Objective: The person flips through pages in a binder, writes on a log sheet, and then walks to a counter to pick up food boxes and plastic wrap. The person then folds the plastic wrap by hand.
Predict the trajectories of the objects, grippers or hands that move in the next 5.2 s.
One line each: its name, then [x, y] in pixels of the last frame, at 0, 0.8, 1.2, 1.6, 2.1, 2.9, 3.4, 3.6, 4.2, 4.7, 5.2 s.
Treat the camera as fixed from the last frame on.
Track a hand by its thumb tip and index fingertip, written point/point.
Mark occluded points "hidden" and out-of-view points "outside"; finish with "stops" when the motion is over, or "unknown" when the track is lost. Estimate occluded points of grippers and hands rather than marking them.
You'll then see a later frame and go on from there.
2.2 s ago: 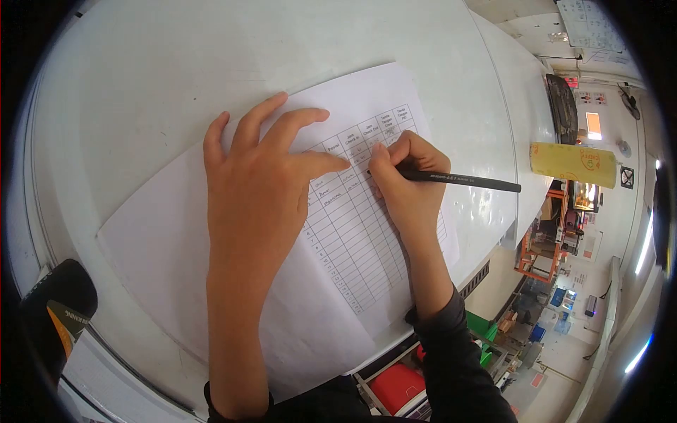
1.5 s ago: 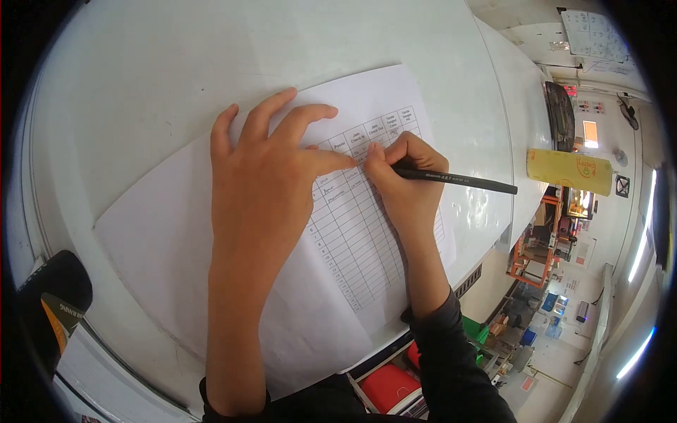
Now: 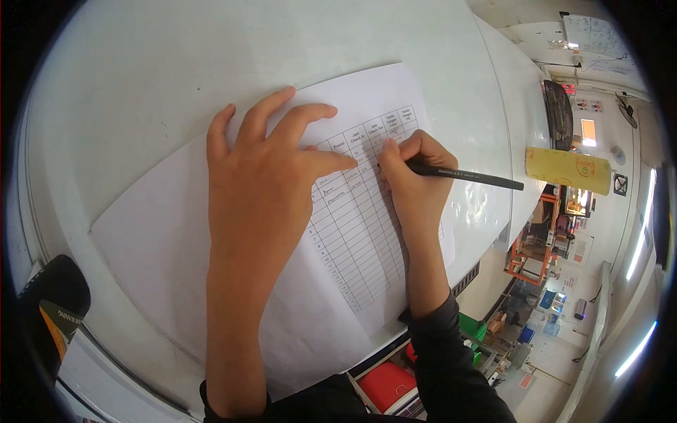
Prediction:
black pen: [450, 173] [449, 173] [461, 175] [451, 187] [445, 185] [446, 187] [449, 184] [453, 184] [485, 187] [478, 180] [464, 163]
right hand: [385, 143]/[397, 170] [384, 143]/[398, 169] [403, 143]/[410, 171] [386, 156]/[398, 182] [373, 155]/[390, 181] [381, 156]/[394, 181] [384, 154]/[396, 178] [395, 153]/[405, 178] [448, 135]/[448, 164] [431, 129]/[435, 157] [412, 129]/[422, 156]

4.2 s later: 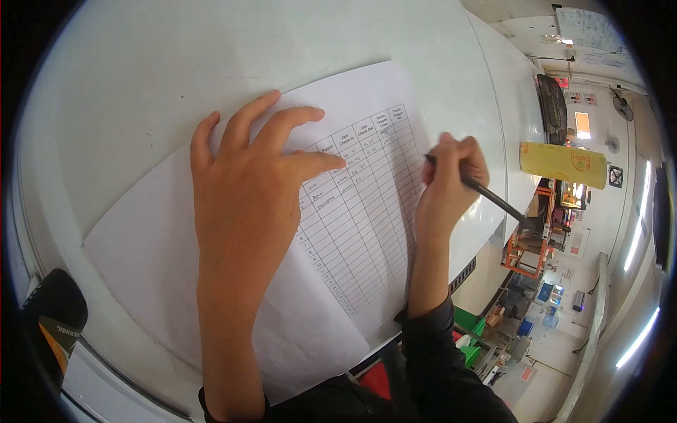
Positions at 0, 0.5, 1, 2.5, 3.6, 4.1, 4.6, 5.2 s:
black pen: [478, 187] [472, 180] [457, 163] [460, 154] stops
left hand: [280, 159]/[321, 163] [275, 159]/[317, 162] [262, 168]/[306, 166] [278, 161]/[318, 164] [281, 160]/[318, 163] [280, 157]/[318, 163] [278, 160]/[315, 163] [276, 161]/[317, 164]
right hand: [440, 135]/[440, 164] [422, 129]/[427, 158] [402, 129]/[413, 156] [397, 129]/[411, 153] [398, 129]/[413, 155] [394, 130]/[410, 155] [396, 127]/[410, 153] [399, 128]/[413, 153]

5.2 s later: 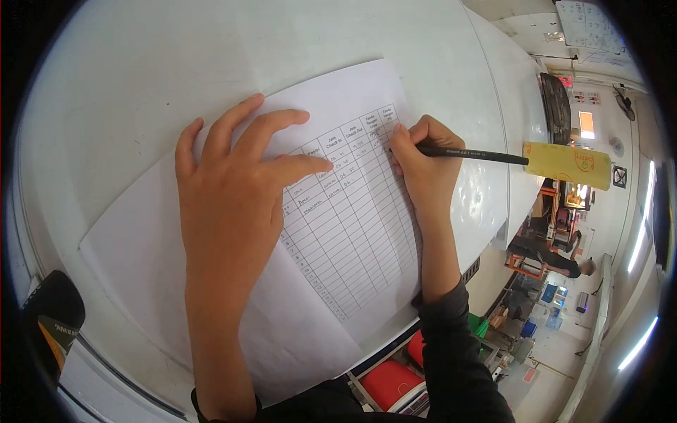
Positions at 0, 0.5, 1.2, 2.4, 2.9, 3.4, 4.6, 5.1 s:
black pen: [458, 152] [459, 153] [460, 153] [470, 154] [509, 153] [406, 252] [332, 317] outside
white log sheet booklet: [280, 238] [280, 238] [280, 238] [280, 238] [280, 238] [280, 251] [309, 234] [229, 414]
right hand: [394, 127]/[408, 154] [395, 128]/[409, 153] [398, 127]/[411, 151] [415, 120]/[424, 149] [468, 119]/[453, 139] [383, 246]/[391, 206] [322, 294]/[332, 278] outside

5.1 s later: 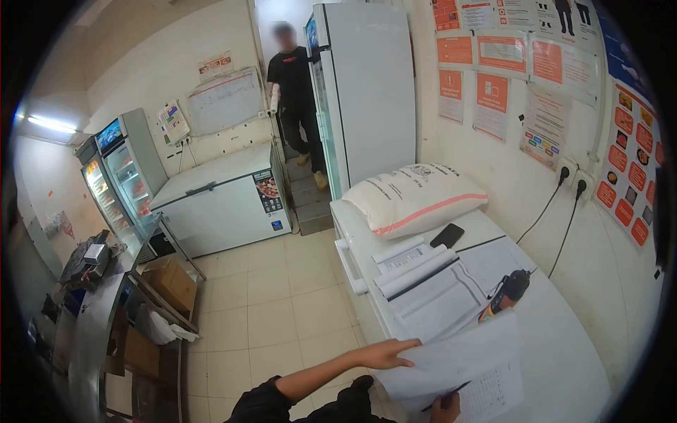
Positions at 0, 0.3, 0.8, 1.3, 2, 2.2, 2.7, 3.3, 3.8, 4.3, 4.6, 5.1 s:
black pen: [446, 397] [422, 329] [423, 288] [431, 284] [440, 283] [430, 271] [436, 266] [444, 277] [452, 290] hidden hidden hidden
white log sheet booklet: [457, 379] [433, 308] [440, 286] [431, 288] [431, 288] [431, 288] [431, 288] [431, 288] [431, 288] [431, 288] hidden hidden
left hand: [413, 363]/[421, 346] [384, 284]/[384, 264] [395, 268]/[394, 251] [412, 314]/[425, 303] [425, 297]/[430, 293] [416, 283]/[420, 279] [425, 278]/[427, 270] [442, 398]/[457, 396] outside outside unknown
right hand: [435, 396]/[444, 391] [416, 335]/[424, 329] [424, 291]/[437, 286] [430, 319]/[439, 312] outside/[422, 422] [425, 422]/[427, 417] [412, 402]/[414, 397] outside outside outside unknown

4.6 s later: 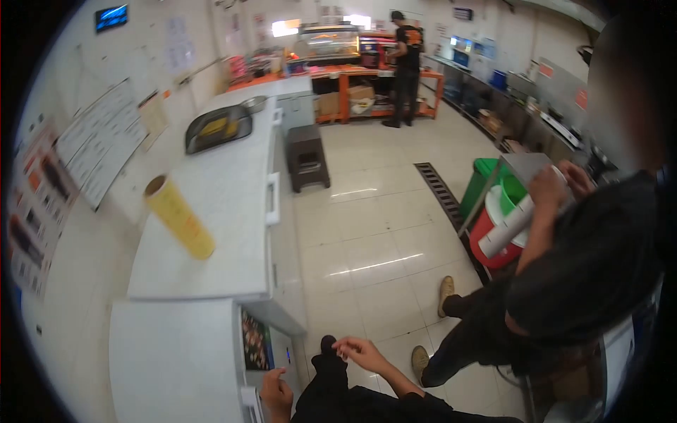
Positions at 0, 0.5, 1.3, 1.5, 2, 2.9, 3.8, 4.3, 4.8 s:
left hand: [272, 381]/[276, 369] [333, 223]/[340, 215] [402, 156]/[408, 155] [395, 147]/[400, 145] [414, 119]/[418, 118] [409, 154]/[404, 157] [395, 115]/[393, 116] [390, 116]/[389, 119] [358, 93]/[357, 94]
right hand: [339, 347]/[332, 346] [391, 260]/[388, 256] [398, 231]/[391, 232] [411, 220]/[407, 222] [413, 139]/[406, 142] [443, 141]/[442, 145] [435, 126]/[437, 129] [380, 93]/[379, 95] [365, 102]/[365, 103]

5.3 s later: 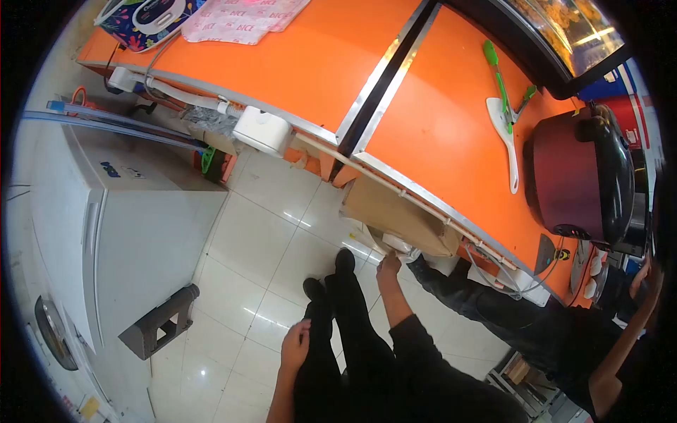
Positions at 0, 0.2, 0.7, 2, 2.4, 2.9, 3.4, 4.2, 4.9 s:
plastic pack of white wrapping paper: hidden hidden [398, 244] [385, 245] [379, 245] [337, 291] [303, 319] [246, 378] outside
brown cardboard box: [398, 217] [397, 217] [398, 221] [397, 223] [396, 226] [386, 227] [400, 214] stops
left hand: [308, 330]/[310, 320] [347, 269]/[347, 263] [378, 253]/[373, 253] [397, 251]/[392, 254] [385, 259]/[382, 252] [339, 312]/[332, 303] [310, 363]/[299, 359] [265, 403]/[258, 406] outside
right hand: [391, 246]/[386, 252] [391, 250]/[386, 259] [400, 263]/[400, 268] [406, 264]/[408, 264] [410, 258]/[419, 250] [414, 258]/[413, 256] [382, 283]/[385, 265] [376, 309]/[378, 291] outside

